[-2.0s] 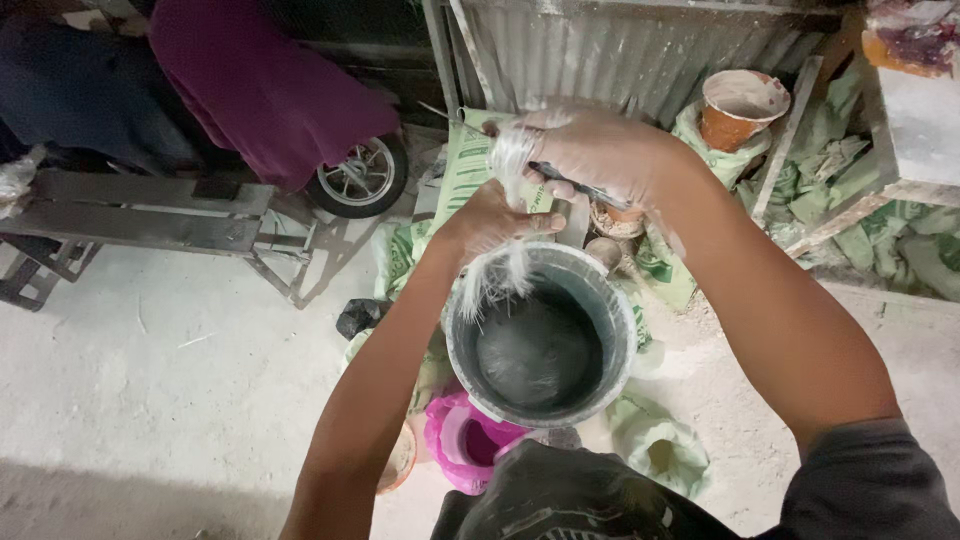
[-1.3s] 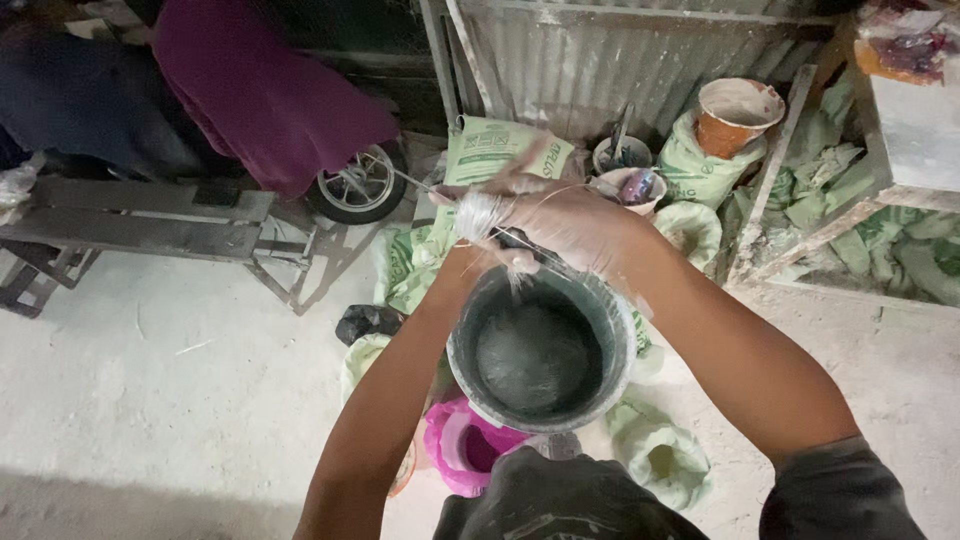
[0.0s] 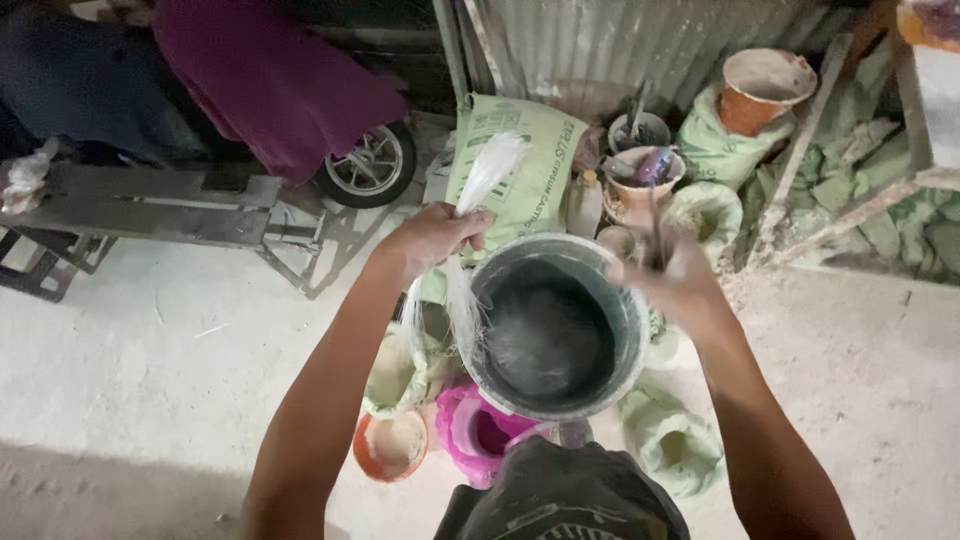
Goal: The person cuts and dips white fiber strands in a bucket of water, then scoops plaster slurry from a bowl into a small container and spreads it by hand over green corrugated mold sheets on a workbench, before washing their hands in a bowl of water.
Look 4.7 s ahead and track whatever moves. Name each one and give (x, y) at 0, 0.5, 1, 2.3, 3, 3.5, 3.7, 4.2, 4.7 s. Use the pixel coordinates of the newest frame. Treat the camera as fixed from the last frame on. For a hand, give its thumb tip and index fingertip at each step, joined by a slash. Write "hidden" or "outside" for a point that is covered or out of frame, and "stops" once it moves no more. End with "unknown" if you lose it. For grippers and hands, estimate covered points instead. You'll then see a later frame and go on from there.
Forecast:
bundle of white fiber strands: (466, 218) (493, 205) (505, 200) (508, 222) (528, 265) (539, 262) (541, 270) (522, 254) (536, 279)
metal scissors: (657, 240) (630, 122) (570, 231) (575, 231) (560, 266) (570, 286) (552, 319) (587, 349) (551, 284)
left hand: (489, 218)/(475, 249) (528, 226)/(504, 230) (541, 245)/(538, 217) (531, 226)/(506, 250) (533, 311)/(529, 307) (530, 314)/(523, 310) (531, 318)/(524, 301) (523, 276)/(521, 277) (533, 323)/(539, 310)
right hand: (606, 268)/(618, 216) (581, 146)/(617, 86) (515, 193)/(514, 198) (577, 210)/(539, 212) (555, 272)/(524, 243) (584, 287)/(540, 284) (567, 315)/(524, 290) (598, 349)/(533, 297) (556, 275)/(523, 256)

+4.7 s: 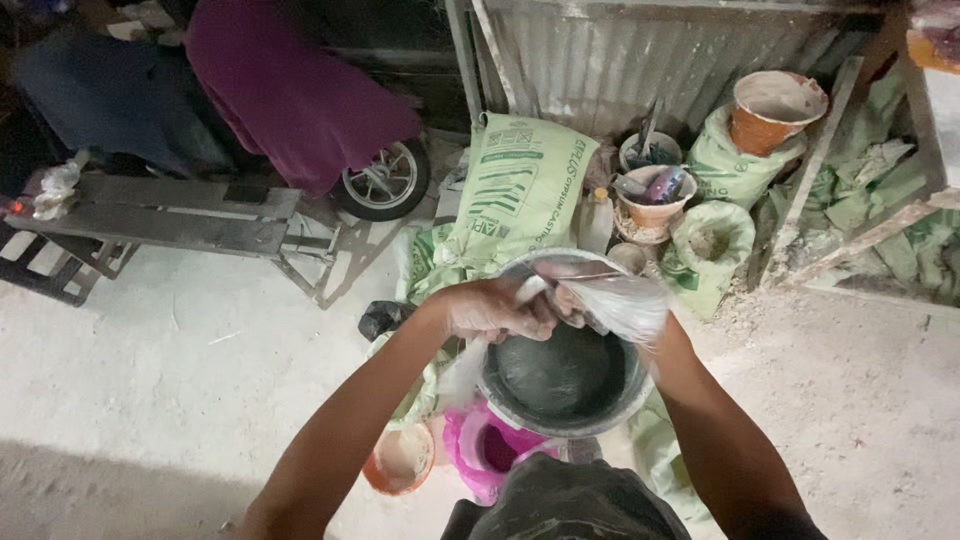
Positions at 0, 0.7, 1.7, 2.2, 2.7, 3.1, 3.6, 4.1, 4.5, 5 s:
bundle of white fiber strands: (547, 293) (532, 312) (546, 351) (546, 351) (546, 351) (546, 351) (546, 351) (546, 351) (548, 345) (560, 313)
metal scissors: (562, 297) (546, 282) (625, 409) (515, 455) (519, 448) (514, 461) hidden hidden hidden hidden
left hand: (545, 335)/(550, 322) (550, 311)/(551, 317) (527, 330)/(497, 339) (463, 467)/(450, 468) (482, 524)/(472, 523) (488, 506)/(477, 504) (516, 445)/(509, 439) (547, 381)/(533, 379) (529, 386)/(534, 396) (498, 343)/(508, 342)
right hand: (568, 289)/(535, 269) (570, 297)/(566, 251) (613, 408)/(618, 402) (518, 460)/(513, 436) (525, 455)/(527, 444) (514, 431)/(517, 433) (559, 457)/(560, 448) (578, 334)/(587, 331) (517, 395)/(527, 394) (565, 332)/(586, 331)

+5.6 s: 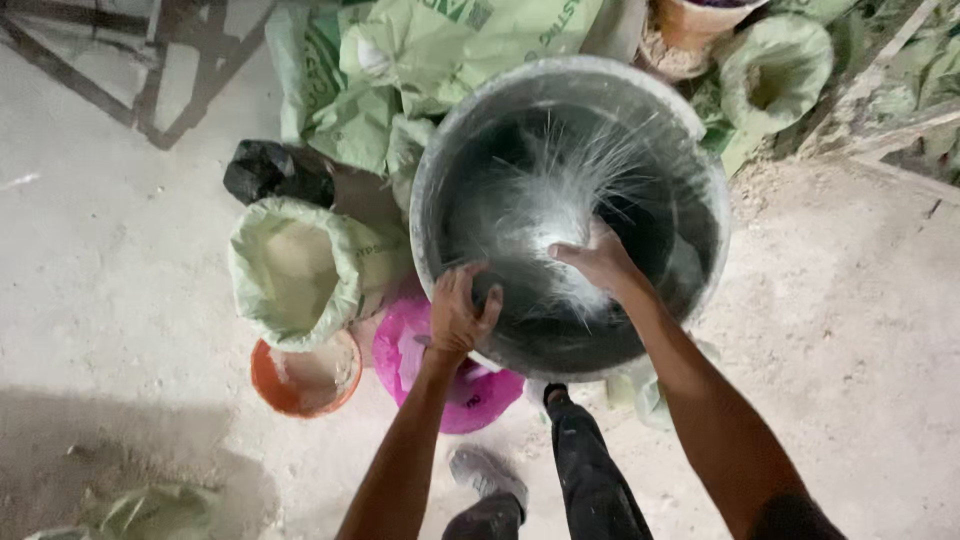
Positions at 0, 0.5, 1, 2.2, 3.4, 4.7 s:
bundle of white fiber strands: (558, 225) (575, 245) (599, 234) (593, 193) (540, 227) (610, 178)
left hand: (499, 284)/(484, 257) (563, 267)/(531, 235) (544, 197)/(546, 200) (522, 186)/(521, 189) (525, 230)/(516, 249) (526, 268)/(524, 259)
right hand: (551, 239)/(580, 199) (560, 228)/(589, 187) (607, 189)/(627, 154) (568, 208)/(557, 199) (517, 229)/(515, 228) (543, 240)/(557, 205)

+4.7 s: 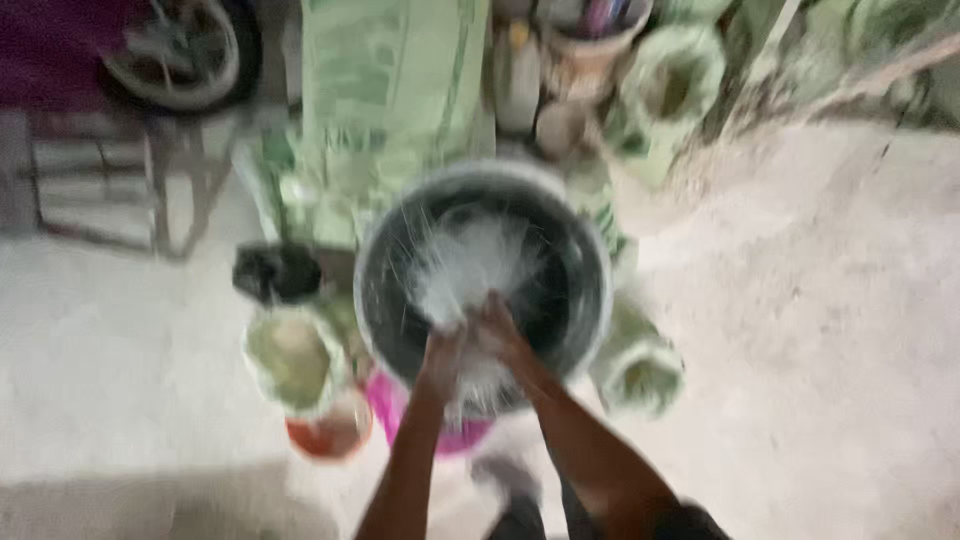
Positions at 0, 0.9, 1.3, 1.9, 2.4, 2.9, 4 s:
bundle of white fiber strands: (470, 285) (454, 299) (457, 296) (458, 288) (454, 285) (456, 279) (488, 284)
left hand: (463, 327)/(466, 314) (442, 302)/(463, 296) (439, 314)/(452, 304) (449, 309)/(452, 287) (450, 300)/(451, 285) (456, 359)/(443, 305) (432, 300)/(462, 288)
right hand: (458, 314)/(469, 279) (441, 320)/(462, 290) (440, 320)/(455, 295) (434, 317)/(445, 297) (430, 310)/(438, 295) (418, 306)/(418, 304) (492, 279)/(472, 283)

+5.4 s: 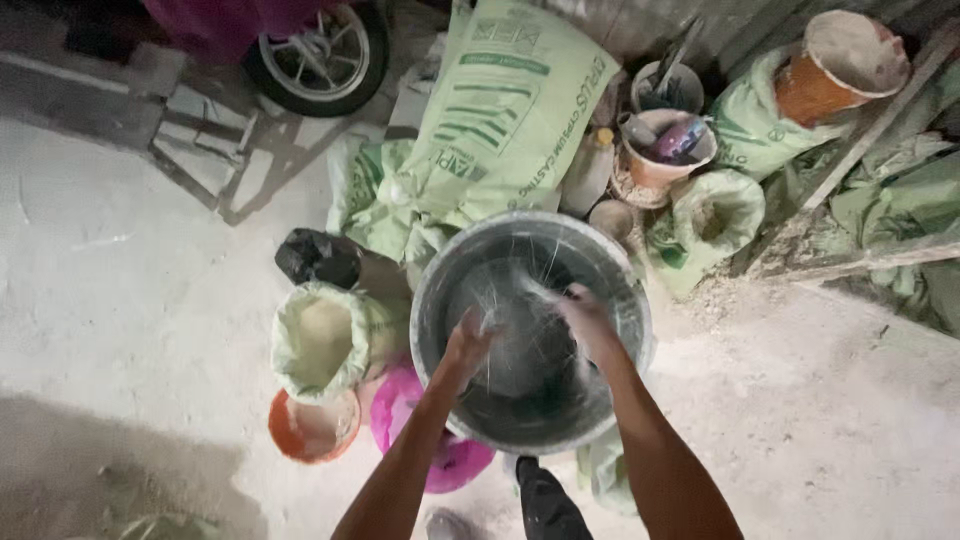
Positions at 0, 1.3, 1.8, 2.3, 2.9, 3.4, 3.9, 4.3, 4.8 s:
orange plaster bowl: (315, 422) (315, 422) (315, 422) (311, 417) (52, 518) outside outside outside outside
left hand: (506, 322)/(484, 304) (391, 425)/(400, 445) (239, 472)/(249, 464) (271, 400)/(283, 410) outside outside outside outside outside
right hand: (551, 299)/(571, 281) (549, 276)/(571, 266) (357, 438)/(358, 442) (335, 391)/(355, 390) (108, 424)/(154, 415) outside outside outside outside

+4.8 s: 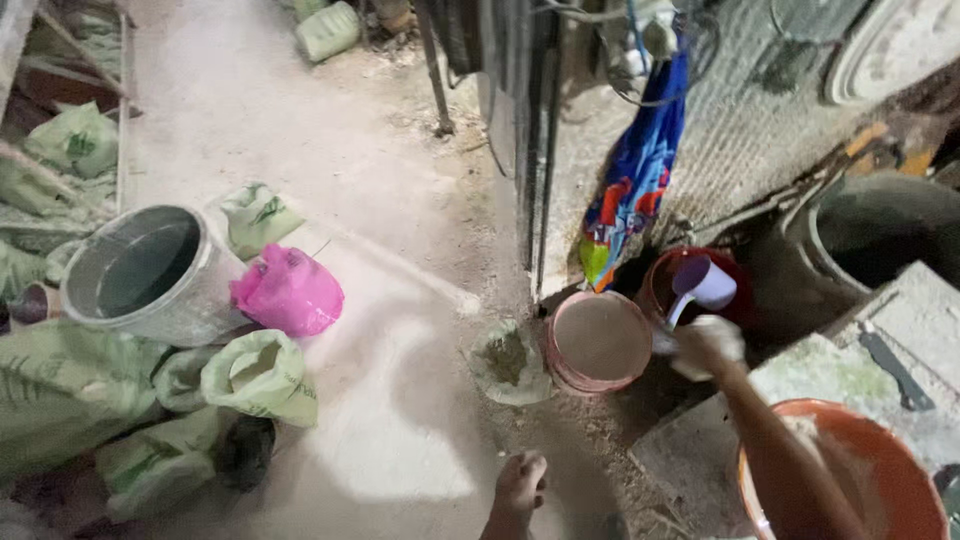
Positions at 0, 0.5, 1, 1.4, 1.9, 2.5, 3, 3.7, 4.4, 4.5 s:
small cream plastic container: (708, 343) (582, 438) (603, 482) (666, 496) (718, 500) (783, 465) (799, 484) (811, 489) (806, 487) (803, 486)
left hand: (542, 452)/(545, 451) (546, 444)/(567, 440) (603, 480)/(585, 456) (663, 496)/(638, 463) (713, 498)/(692, 465) (791, 469)/(754, 420) (805, 493)/(751, 424) (832, 515)/(763, 433) (834, 515)/(778, 442) (826, 512)/(751, 429)
right hand: (675, 343)/(696, 325) (592, 483)/(581, 452) (793, 464)/(788, 428) (730, 464)/(718, 429) (736, 495)/(720, 458) (749, 522)/(730, 483) (736, 496)/(717, 461) (744, 501)/(726, 466) (730, 483)/(714, 451) (735, 501)/(716, 466)

